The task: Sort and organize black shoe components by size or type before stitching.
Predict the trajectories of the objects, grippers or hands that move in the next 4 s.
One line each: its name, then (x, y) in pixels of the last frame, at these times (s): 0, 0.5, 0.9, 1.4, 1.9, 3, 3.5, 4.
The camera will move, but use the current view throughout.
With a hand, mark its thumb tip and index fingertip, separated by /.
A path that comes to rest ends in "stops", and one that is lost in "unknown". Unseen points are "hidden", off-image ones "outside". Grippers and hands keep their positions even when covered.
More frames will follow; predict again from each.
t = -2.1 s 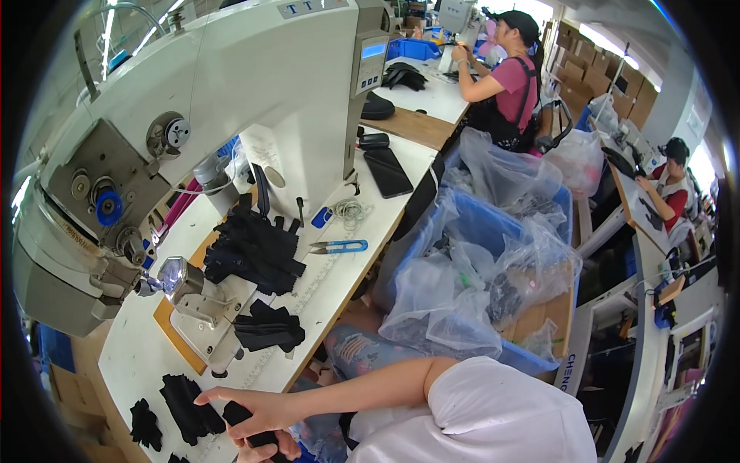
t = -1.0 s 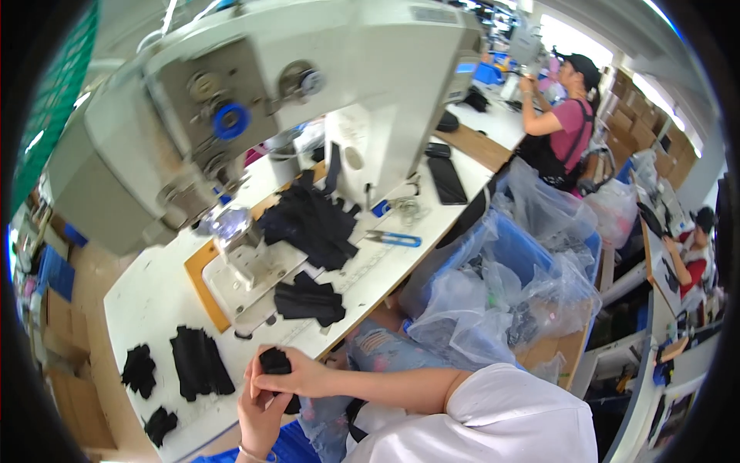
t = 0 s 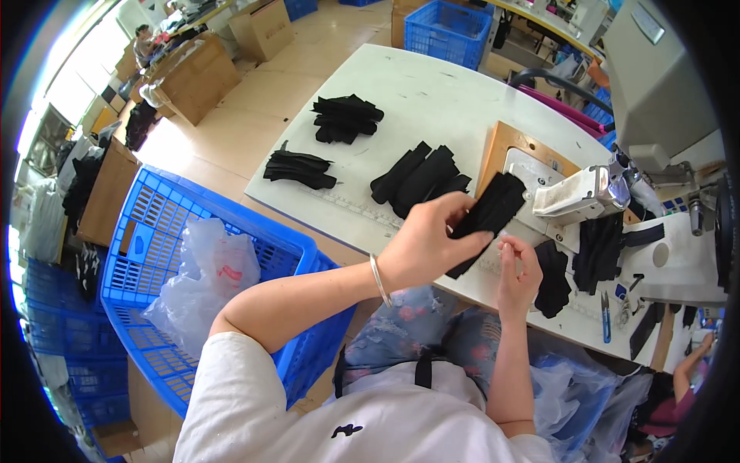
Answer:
bundle of black fabric strips: (487, 220) (452, 194) (283, 144) (300, 141) hidden hidden (285, 153) (292, 154)
left hand: (484, 238)/(477, 217) (453, 206)/(447, 185) (292, 136)/(286, 142) (304, 142)/(281, 157) (365, 110)/(358, 99) (295, 143)/(293, 124) (297, 130)/(275, 122) (419, 175)/(392, 150)
right hand: (508, 248)/(506, 241) (496, 249)/(491, 242) (490, 249)/(488, 243) (480, 250)/(479, 244) (473, 239)/(470, 239) (467, 245)/(468, 240) (487, 246)/(482, 243) (479, 252)/(479, 245)

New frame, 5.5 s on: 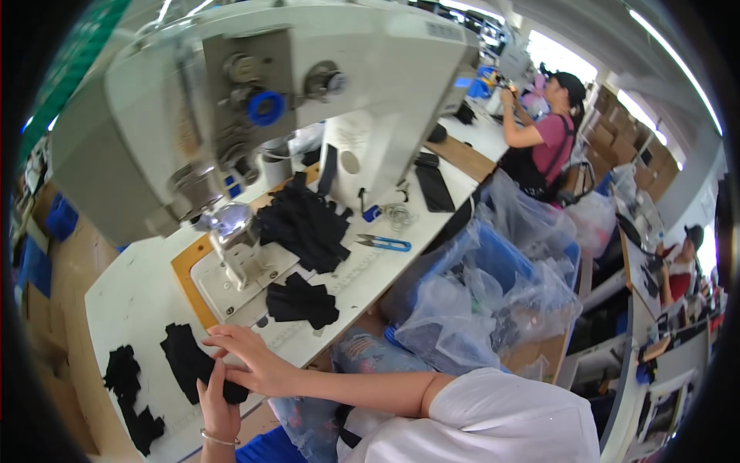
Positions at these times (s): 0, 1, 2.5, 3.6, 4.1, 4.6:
bundle of black fabric strips: (215, 373) (231, 368) (249, 376) (230, 370) (237, 366) (237, 367)
left hand: (216, 364)/(222, 354) (252, 381)/(239, 362) (276, 378)/(268, 356) (250, 377)/(249, 362) (265, 373)/(261, 354) (262, 374)/(259, 357)
right hand: (229, 373)/(204, 338) (215, 367)/(206, 334) (221, 366)/(227, 359) (242, 368)/(233, 344) (255, 358)/(254, 344) (252, 362)/(251, 347)

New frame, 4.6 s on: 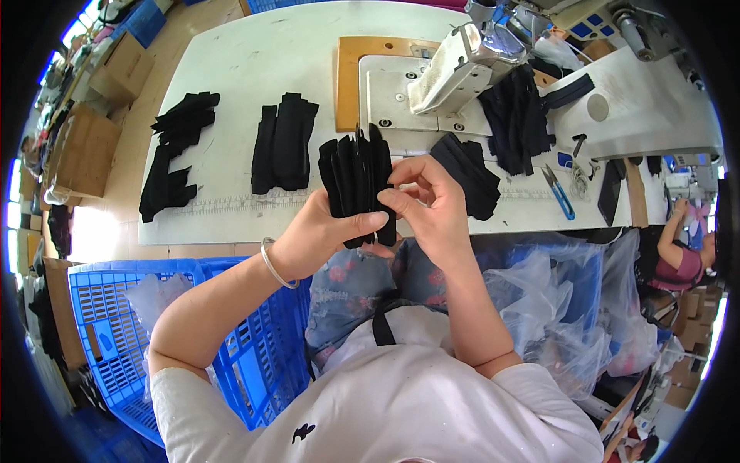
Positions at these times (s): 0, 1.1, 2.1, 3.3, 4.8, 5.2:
bundle of black fabric strips: (358, 188) (365, 181) (370, 177) (367, 173) (378, 171) (370, 171)
left hand: (383, 217)/(388, 194) (386, 222)/(395, 192) (390, 226)/(391, 195) (386, 227)/(389, 205) (386, 248)/(380, 198) (366, 224)/(380, 187)
right hand: (380, 195)/(390, 178) (372, 209)/(387, 187) (375, 208)/(387, 193) (365, 210)/(383, 190) (353, 215)/(375, 179) (369, 202)/(381, 177)

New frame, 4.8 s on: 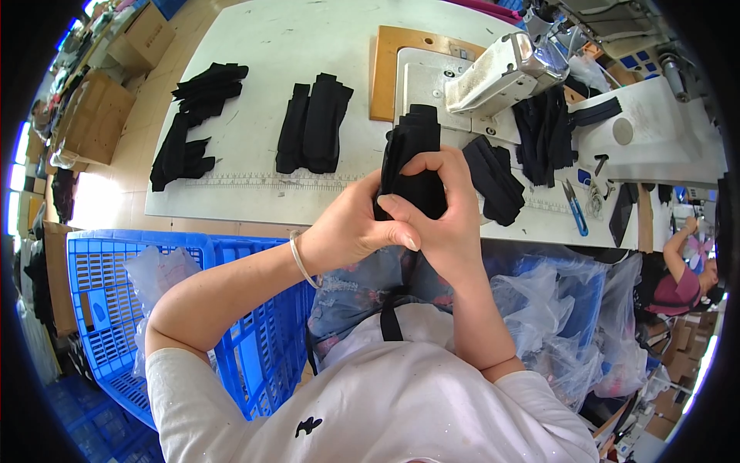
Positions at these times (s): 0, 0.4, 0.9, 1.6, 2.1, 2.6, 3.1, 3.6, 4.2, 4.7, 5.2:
bundle of black fabric strips: (413, 166) (404, 164) (411, 164) (409, 162) (402, 178) (353, 184) (432, 271) (447, 294) (447, 283) (442, 279) (432, 264)
left hand: (417, 244)/(407, 193) (402, 217)/(410, 182) (397, 203)/(410, 178) (399, 227)/(407, 182) (379, 169)/(414, 195) (408, 169)/(418, 178) (441, 287)/(446, 254) (436, 296)/(443, 265) (434, 291)/(439, 259) (433, 285)/(437, 256) (432, 278)/(437, 242)
right hand: (383, 206)/(409, 172) (401, 195)/(415, 171) (389, 197)/(406, 176) (393, 200)/(409, 177) (403, 197)/(412, 181) (417, 187)/(405, 145) (323, 158)/(314, 129) (339, 125)/(323, 121) (339, 145)/(332, 131) (335, 153)/(331, 136) (340, 141)/(335, 132)

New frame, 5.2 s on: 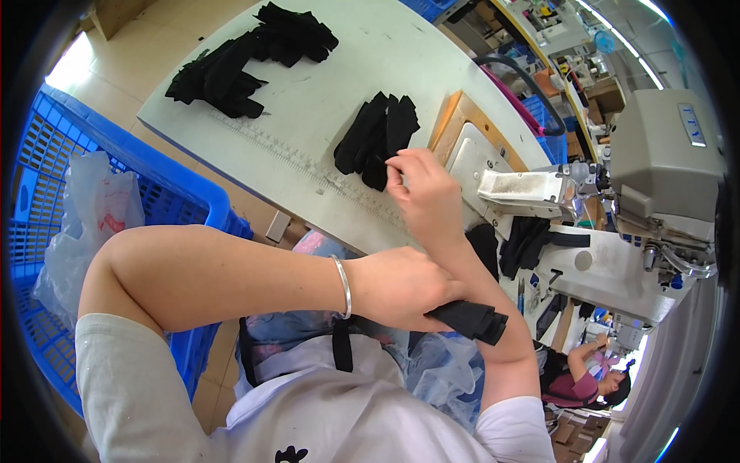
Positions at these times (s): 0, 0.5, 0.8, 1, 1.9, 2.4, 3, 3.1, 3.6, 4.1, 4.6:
bundle of black fabric strips: (465, 318) (422, 191) (419, 183) (416, 183) (443, 245) (419, 118) outside outside outside stops
pile of black fabric strips: (370, 139) (370, 139) (370, 139) (370, 139) (370, 139) (370, 139) (370, 139) (370, 139) (370, 139) (367, 132) (397, 147)
few loose black fabric strips: (400, 127) (483, 122) (447, 174) (450, 181) hidden hidden hidden hidden hidden hidden hidden
left hand: (437, 326)/(452, 300) (455, 175)/(454, 205) (444, 169)/(446, 193) (447, 182)/(449, 188) (437, 284)/(431, 259) (415, 137)/(410, 106) (336, 6)/outside (344, 8)/outside (404, 136)/(409, 80) (353, 113)/(327, 89) (405, 150)/(396, 130)
right hand: (396, 172)/(399, 163) (501, 161)/(505, 156) (463, 218)/(471, 210) (450, 229)/(462, 216) (456, 228)/(475, 207) (455, 199)/(490, 181) (403, 195)/(404, 188) (402, 196)/(404, 188) (412, 192)/(418, 182) (365, 190)/(403, 151) (387, 193)/(419, 158)

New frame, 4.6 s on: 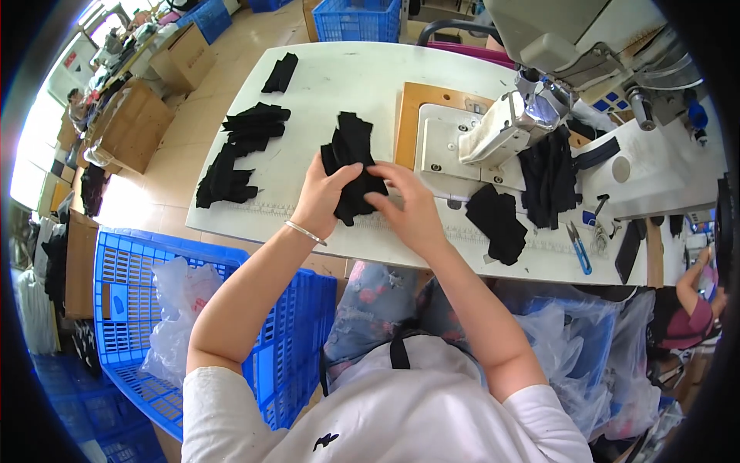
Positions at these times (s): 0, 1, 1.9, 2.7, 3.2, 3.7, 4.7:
pile of black fabric strips: (353, 166) (381, 186) (388, 190) (402, 189) (400, 196) (402, 187) (408, 172)
left hand: (359, 164)/(352, 152) (364, 163)/(392, 168) (395, 198)/(401, 176) (406, 203)/(392, 170) (401, 203)/(390, 169) (393, 197)/(394, 183) (380, 169)/(390, 161)
right hand: (367, 203)/(379, 163) (397, 167)/(397, 147) (394, 158)/(389, 150) (397, 151)/(404, 139) (397, 156)/(393, 145) (404, 155)/(416, 139) (411, 128)/(413, 114)

